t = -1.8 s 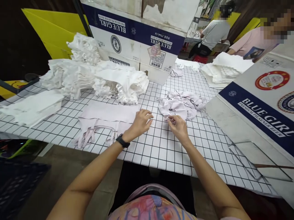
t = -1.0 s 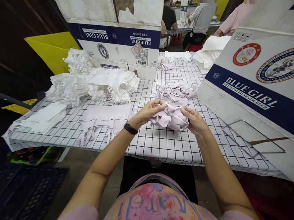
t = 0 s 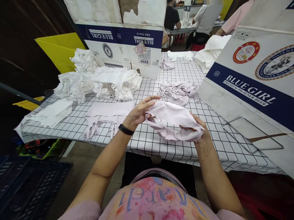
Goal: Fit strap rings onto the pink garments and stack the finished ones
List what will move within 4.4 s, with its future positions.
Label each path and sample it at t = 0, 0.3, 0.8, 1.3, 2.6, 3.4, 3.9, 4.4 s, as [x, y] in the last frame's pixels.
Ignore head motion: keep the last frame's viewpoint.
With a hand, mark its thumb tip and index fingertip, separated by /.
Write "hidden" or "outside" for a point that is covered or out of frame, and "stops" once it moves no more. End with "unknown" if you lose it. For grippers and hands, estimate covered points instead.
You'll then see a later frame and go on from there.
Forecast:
pale pink camisole top with straps: [174, 120] [176, 127] [174, 120] [176, 110] [173, 114] [170, 113] [191, 105] [221, 132]
left hand: [157, 101]/[159, 99] [168, 113]/[166, 122] [170, 106]/[168, 112] [168, 95]/[163, 106] [168, 99]/[161, 100] [137, 94]/[138, 93] [140, 92]/[139, 93] [147, 97]/[141, 102]
right hand: [188, 111]/[186, 116] [183, 110]/[182, 115] [180, 117]/[181, 107] [207, 108]/[204, 108] [186, 111]/[190, 115] [208, 118]/[210, 121] [251, 101]/[255, 98] [271, 91]/[263, 99]

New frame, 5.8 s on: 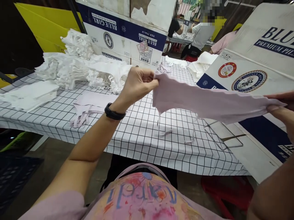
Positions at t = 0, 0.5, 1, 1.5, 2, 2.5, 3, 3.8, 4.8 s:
pale pink camisole top with straps: [209, 103] [194, 125] [181, 143] [164, 119] [162, 119] [163, 120] [164, 120] [167, 121] [166, 116]

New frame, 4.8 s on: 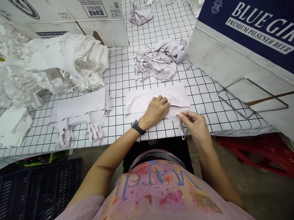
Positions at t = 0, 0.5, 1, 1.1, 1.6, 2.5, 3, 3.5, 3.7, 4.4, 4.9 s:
pale pink camisole top with straps: [157, 103] [156, 101] [155, 102] [155, 102] [155, 101] [154, 101] [154, 101] [156, 104] [156, 104] [150, 111] [147, 114]
left hand: [170, 106]/[169, 107] [170, 105]/[169, 107] [171, 105]/[170, 108] [171, 106]/[170, 108] [171, 106]/[169, 108] [169, 106]/[169, 109] [169, 104]/[169, 109] [154, 106]/[159, 98] [138, 106]/[140, 98] [145, 124]/[146, 110] [145, 122]/[145, 108]
right hand: [177, 114]/[178, 118] [172, 107]/[172, 112] [169, 107]/[171, 112] [169, 107]/[172, 112] [169, 108]/[173, 112] [171, 107]/[173, 112] [173, 108]/[174, 111] [190, 137]/[193, 139] [168, 150]/[166, 149] [147, 157]/[150, 161] [171, 180]/[166, 170]

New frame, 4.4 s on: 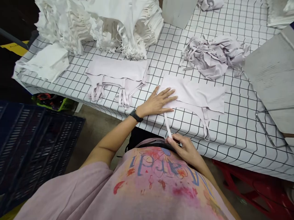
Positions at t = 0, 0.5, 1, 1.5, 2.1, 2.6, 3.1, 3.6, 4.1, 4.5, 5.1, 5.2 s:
pale pink camisole top with straps: [192, 98] [191, 99] [193, 98] [192, 95] [193, 95] [194, 94] [195, 92] [196, 91] stops
left hand: [173, 110]/[179, 97] [173, 108]/[178, 95] [173, 108]/[177, 96] [183, 130]/[190, 126] [178, 133]/[179, 135] [184, 112]/[181, 114] [180, 108]/[178, 111] [179, 103]/[177, 102] [178, 97]/[177, 98] [179, 95]/[178, 97] [182, 98]/[178, 101] [182, 99]/[177, 102]
right hand: [167, 138]/[166, 143] [195, 164]/[189, 154] [192, 137]/[188, 129] [191, 121]/[186, 118] [186, 115]/[181, 116] [182, 115]/[179, 115] [181, 111]/[178, 114] [183, 107]/[181, 112] [187, 104]/[185, 109] [189, 101]/[186, 106] [182, 100]/[182, 108] [182, 100]/[184, 108]

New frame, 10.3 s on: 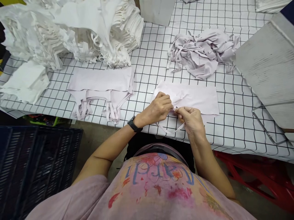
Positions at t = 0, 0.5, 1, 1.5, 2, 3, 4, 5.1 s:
pale pink camisole top with straps: [186, 101] [185, 101] [180, 102] [183, 101] [184, 99] [185, 97] [248, 32] [177, 110]
left hand: [170, 106]/[169, 112] [166, 107]/[167, 111] [149, 98]/[150, 98] [152, 86]/[157, 84] [151, 83]/[157, 80] [156, 81]/[158, 78] outside [148, 87]/[148, 83]
right hand: [176, 109]/[178, 115] [169, 116]/[168, 121] [210, 108]/[209, 102] [213, 92]/[215, 92] [221, 91]/[224, 90] [221, 90]/[223, 87] unknown

